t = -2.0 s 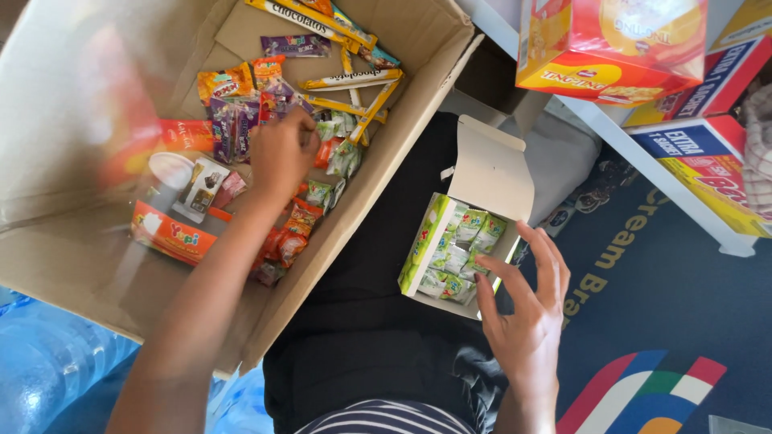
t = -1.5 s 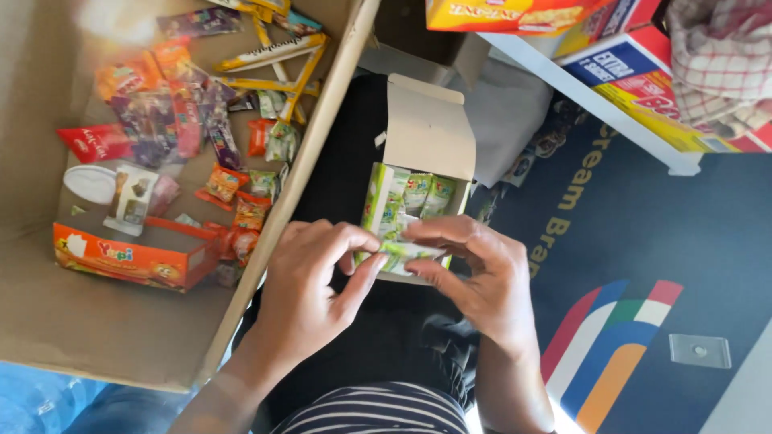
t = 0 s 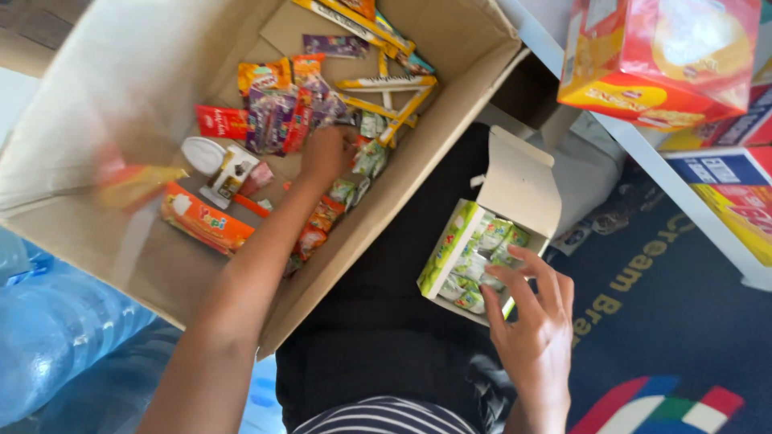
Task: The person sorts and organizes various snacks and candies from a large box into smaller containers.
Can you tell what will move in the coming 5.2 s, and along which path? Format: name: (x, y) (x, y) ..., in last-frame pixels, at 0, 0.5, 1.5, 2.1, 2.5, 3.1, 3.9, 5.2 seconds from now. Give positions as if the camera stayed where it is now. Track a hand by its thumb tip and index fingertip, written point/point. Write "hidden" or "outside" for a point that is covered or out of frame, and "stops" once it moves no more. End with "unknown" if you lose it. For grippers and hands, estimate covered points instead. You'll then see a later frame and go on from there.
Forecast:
green Yupi candy box: (480, 259) (489, 261) (490, 276) (493, 281) (510, 300) (521, 309) (489, 280) (478, 262)
green candy packet: hidden hidden (467, 232) (465, 235) (474, 249) (478, 249) (478, 249) hidden
left hand: (356, 153)/(352, 143) (349, 146)/(345, 140) (462, 265)/(463, 231) (457, 266)/(462, 243) (472, 282)/(477, 266) (490, 292)/(497, 274) (459, 270)/(461, 254) (373, 166)/(371, 155)
right hand: (486, 290)/(493, 270) (503, 286)/(512, 268) (507, 258)/(516, 255) (509, 264)/(518, 257) (532, 298)/(541, 290) (572, 311)/(591, 304) (532, 275)/(537, 270) (516, 258)/(532, 241)

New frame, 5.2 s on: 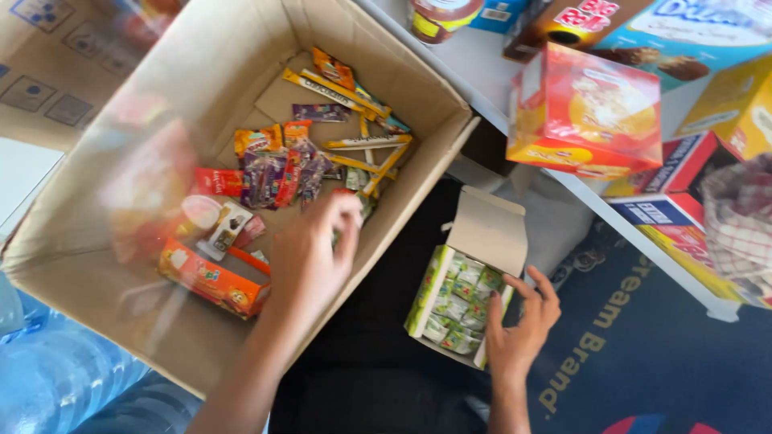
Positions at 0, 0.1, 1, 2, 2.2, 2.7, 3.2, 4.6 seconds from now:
green candy packet: hidden hidden (397, 214) (490, 303) hidden hidden hidden hidden
green candy packet: hidden hidden hidden (361, 178) (361, 178) (409, 235) (467, 306) (452, 300)
left hand: (358, 218)/(356, 209) (334, 178)/(336, 175) (379, 225)/(371, 220) (414, 274)/(422, 256) (335, 183)/(335, 174) (354, 172)/(348, 170) (464, 294)/(464, 292) (356, 210)/(357, 198)
right hand: (495, 296)/(507, 280) (499, 293)/(511, 277) (495, 295)/(507, 270) (478, 307)/(482, 302) (477, 308)/(487, 291) (483, 303)/(495, 281) (544, 309)/(549, 294) (489, 301)/(493, 283)

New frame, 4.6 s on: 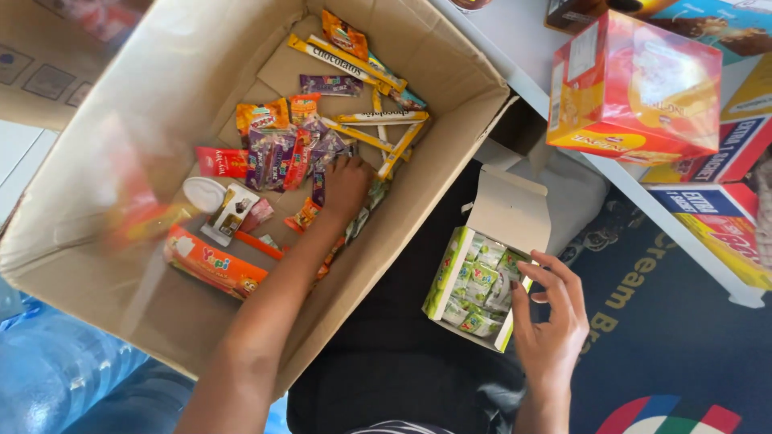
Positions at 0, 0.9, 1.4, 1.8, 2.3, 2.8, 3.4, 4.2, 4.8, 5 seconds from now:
green Yupi candy box: (479, 286) (496, 288) (473, 279) (464, 279) (466, 276) (468, 277) stops
green candy packet: (375, 190) (534, 270) (482, 243) hidden hidden hidden hidden hidden hidden hidden
green candy packet: hidden hidden hidden hidden hidden hidden (528, 299) (486, 261) (512, 293) (527, 271)
green candy packet: hidden hidden hidden hidden hidden hidden (514, 313) (502, 259) hidden hidden
left hand: (366, 185)/(368, 173) (501, 275)/(512, 240) (451, 301)/(458, 252) (348, 193)/(346, 171) (361, 215)/(359, 204) (343, 191)/(351, 186) (510, 294)/(522, 278) (477, 246)/(481, 230) (511, 271)/(517, 261) (526, 279)/(533, 250)
right hand: (518, 282)/(524, 264) (520, 286)/(549, 266) (471, 254)/(494, 241) (486, 265)/(505, 249) (467, 255)/(483, 233) (468, 260)/(479, 240) (529, 321)/(547, 282) (499, 268)/(512, 258) (515, 295)/(530, 270) (519, 289)/(536, 271)

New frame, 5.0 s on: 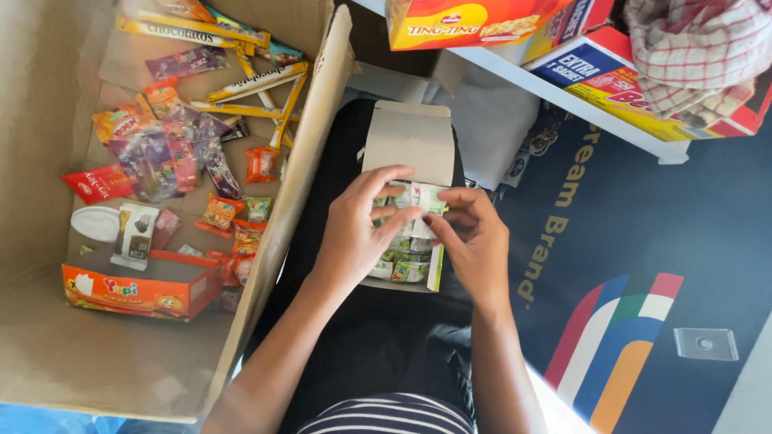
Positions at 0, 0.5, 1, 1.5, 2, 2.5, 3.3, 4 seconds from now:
green candy packet: (257, 209) (257, 209) (257, 209) hidden hidden hidden (395, 220) (379, 220)
left hand: (418, 210)/(414, 177) (429, 225)/(429, 190) (428, 217)/(425, 181) (217, 206)/(214, 187) (275, 197)/(277, 196) (237, 184)/(239, 178) (357, 242)/(358, 210) (202, 182)/(199, 170)
right hand: (427, 220)/(438, 196) (478, 212)/(489, 186) (459, 217)/(469, 192) (411, 218)/(413, 198) (355, 208)/(350, 190) (368, 204)/(359, 186) (391, 239)/(405, 215) (373, 233)/(384, 221)

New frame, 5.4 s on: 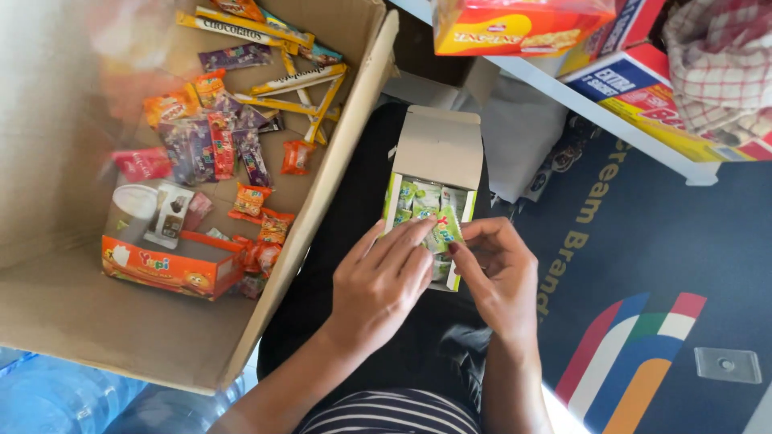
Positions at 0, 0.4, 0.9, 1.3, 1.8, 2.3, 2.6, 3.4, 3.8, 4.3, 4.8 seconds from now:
green Yupi candy box: (426, 229) (426, 229) (428, 229) (416, 238) (411, 234) (404, 232) (407, 232) (407, 226) stops
orange Yupi display tray: (169, 265) (169, 265) (169, 265) (169, 265) (169, 265) (126, 275) (111, 229) (123, 236) (168, 108) (204, 106) (204, 106)
white and brown snack packet: (169, 215) (169, 215) (169, 215) (169, 215) (169, 215) (169, 215) (167, 192) (162, 126) (158, 80) (207, 93) (207, 93)
green candy packet: (444, 229) (419, 222) (429, 223) hidden hidden hidden hidden hidden hidden hidden hidden
green candy packet: (217, 235) (217, 235) (217, 235) (217, 235) (217, 235) (217, 235) (217, 235) (217, 235) (217, 235) (218, 265) (208, 182)
pink candy packet: hidden hidden hidden hidden hidden hidden (176, 281) (176, 281) (176, 281) (193, 227) hidden
left hand: (428, 258)/(419, 260) (396, 275)/(396, 256) (345, 265)/(346, 250) (263, 211)/(270, 202) (268, 202)/(268, 197) (225, 285)/(239, 264) (192, 188)/(192, 172) (174, 215)/(184, 172) (199, 150)/(213, 116) (217, 258)/(226, 254) (208, 208)/(199, 182)
right hand: (450, 247)/(459, 231) (435, 234)/(441, 220) (424, 235)/(430, 215) (404, 237)/(408, 212) (393, 230)/(395, 207) (400, 233)/(399, 210) (396, 237)/(396, 216) (394, 242)/(394, 221) (399, 239)/(399, 218) (409, 242)/(409, 221) (421, 239)/(422, 219)

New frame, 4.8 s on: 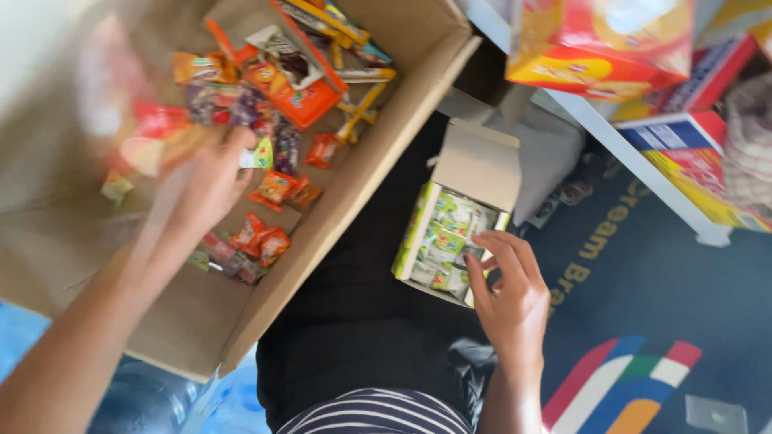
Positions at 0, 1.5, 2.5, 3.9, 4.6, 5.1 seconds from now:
green Yupi candy box: (450, 241) (442, 245) (439, 239) (442, 238) (466, 245) (469, 250)
green candy packet: hidden hidden hidden (250, 266) (386, 206) (476, 275)
left hand: (249, 178)/(247, 150) (237, 226)/(238, 223) (233, 241)/(232, 237) (229, 155)/(225, 142) (359, 226)/(360, 222) (468, 300)/(477, 293)
right hand: (470, 257)/(477, 238) (438, 266)/(452, 245) (448, 267)/(457, 250) (456, 265)/(466, 250) (481, 267)/(487, 241) (490, 283)/(520, 267)

